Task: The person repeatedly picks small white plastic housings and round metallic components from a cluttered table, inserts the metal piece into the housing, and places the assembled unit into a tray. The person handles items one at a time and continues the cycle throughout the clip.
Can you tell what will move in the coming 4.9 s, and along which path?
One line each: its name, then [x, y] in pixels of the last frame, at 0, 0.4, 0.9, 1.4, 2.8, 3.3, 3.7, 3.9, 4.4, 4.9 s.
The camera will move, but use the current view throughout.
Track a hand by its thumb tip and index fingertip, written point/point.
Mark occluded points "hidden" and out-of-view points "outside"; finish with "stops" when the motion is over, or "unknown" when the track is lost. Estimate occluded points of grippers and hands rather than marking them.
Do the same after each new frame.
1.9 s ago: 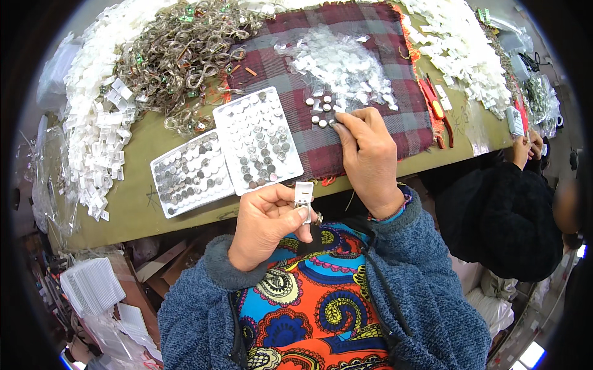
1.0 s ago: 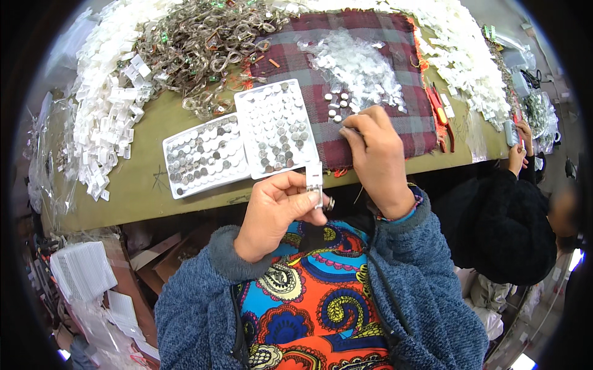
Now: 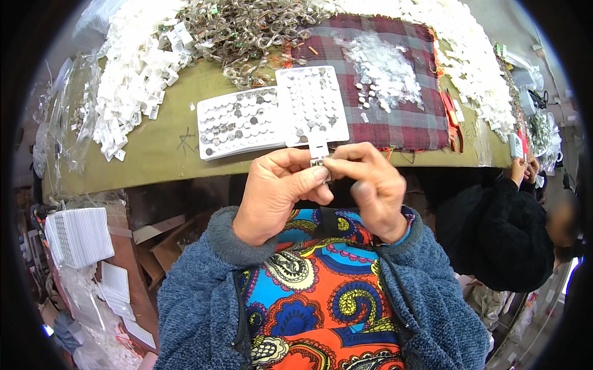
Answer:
white plastic housing with wire: [319, 154] [332, 179] [338, 180] [355, 184] [339, 169] [335, 172] [332, 166] [191, 124] hidden hidden
left hand: [319, 169]/[325, 162] [323, 177]/[333, 177] [331, 167]/[340, 176] [351, 173]/[355, 176] [326, 166]/[342, 155] [324, 168]/[337, 159] [327, 160]/[336, 153] [207, 119]/[217, 110] [185, 77]/[170, 84] [195, 68]/[180, 70]
right hand: [335, 183]/[329, 157] [328, 171]/[330, 162] [338, 193]/[349, 179] [391, 136]/[394, 131] [354, 165]/[355, 162] [348, 171]/[350, 165] [354, 163]/[348, 151] [387, 139]/[380, 130] [357, 143]/[352, 138] [367, 143]/[363, 139]

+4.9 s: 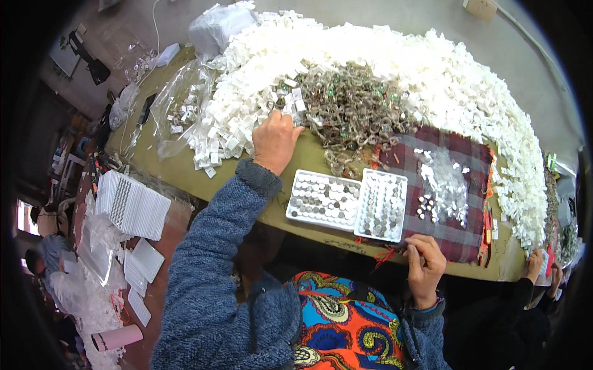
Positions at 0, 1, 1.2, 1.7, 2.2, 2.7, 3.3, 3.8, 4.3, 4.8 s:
white hinged plastic housing: hidden [277, 99] [276, 101] [303, 106] [300, 112] [292, 141] [298, 256] [260, 161] hidden hidden
coiled wire with small circuit board: hidden hidden hidden [300, 119] [308, 126] [308, 138] [321, 270] [363, 267] [405, 271] [409, 256]
white hinged plastic housing: hidden hidden hidden hidden hidden hidden [300, 148] [300, 148] [305, 139] [390, 239]
left hand: [299, 131]/[287, 128] [283, 115]/[276, 106] [284, 113]/[278, 107] [301, 123]/[298, 110] [294, 129]/[296, 110] [310, 150]/[307, 134] [308, 271]/[314, 264] [259, 162]/[264, 151] [293, 145]/[293, 140] [372, 250]/[379, 247]
right hand: [411, 245]/[410, 241] [407, 243]/[405, 240] [408, 237]/[405, 235] [307, 118]/[309, 117] [309, 125]/[312, 127] [312, 140]/[312, 139] [325, 272]/[323, 270] [367, 267]/[365, 264] [409, 270]/[407, 265] [415, 245]/[411, 242]

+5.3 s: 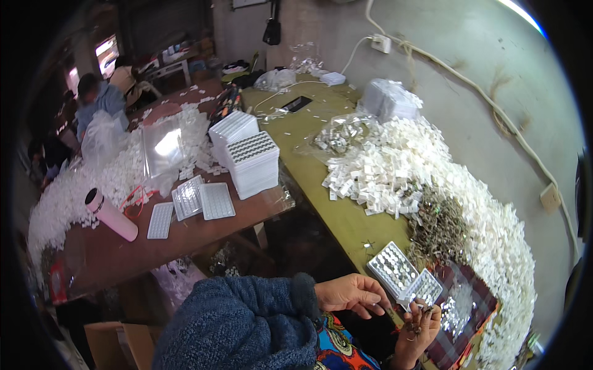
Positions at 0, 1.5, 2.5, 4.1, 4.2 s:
coiled wire with small circuit board: [419, 319] [410, 325] [399, 327] [397, 316] [396, 316]
white hinged plastic housing: hidden [405, 312] [400, 315] [387, 305] [386, 305]
left hand: [378, 298]/[386, 300] [399, 314]/[404, 311] [396, 314]/[401, 314] [395, 314]/[394, 305] [394, 314]/[393, 305]
right hand: [429, 310]/[428, 308] [411, 328]/[411, 327] [393, 326]/[402, 325] [394, 323]/[398, 319] [393, 324]/[398, 318]

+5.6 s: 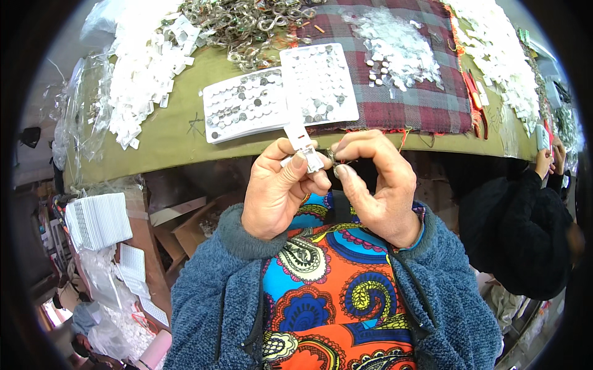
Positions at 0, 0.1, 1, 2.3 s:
white hinged plastic housing: hidden [290, 164] [293, 158] [301, 145]
coiled wire with small circuit board: [332, 155] [327, 154] [330, 170] [338, 145]
white hinged plastic housing: [305, 148] [310, 150] [317, 146] [322, 128]
left hand: [294, 155]/[309, 146] [305, 160]/[314, 152] [307, 157]/[316, 147] [318, 139]/[325, 126]
right hand: [338, 169]/[344, 153] [330, 171]/[337, 160] [341, 118]/[336, 107] [339, 128]/[329, 111]

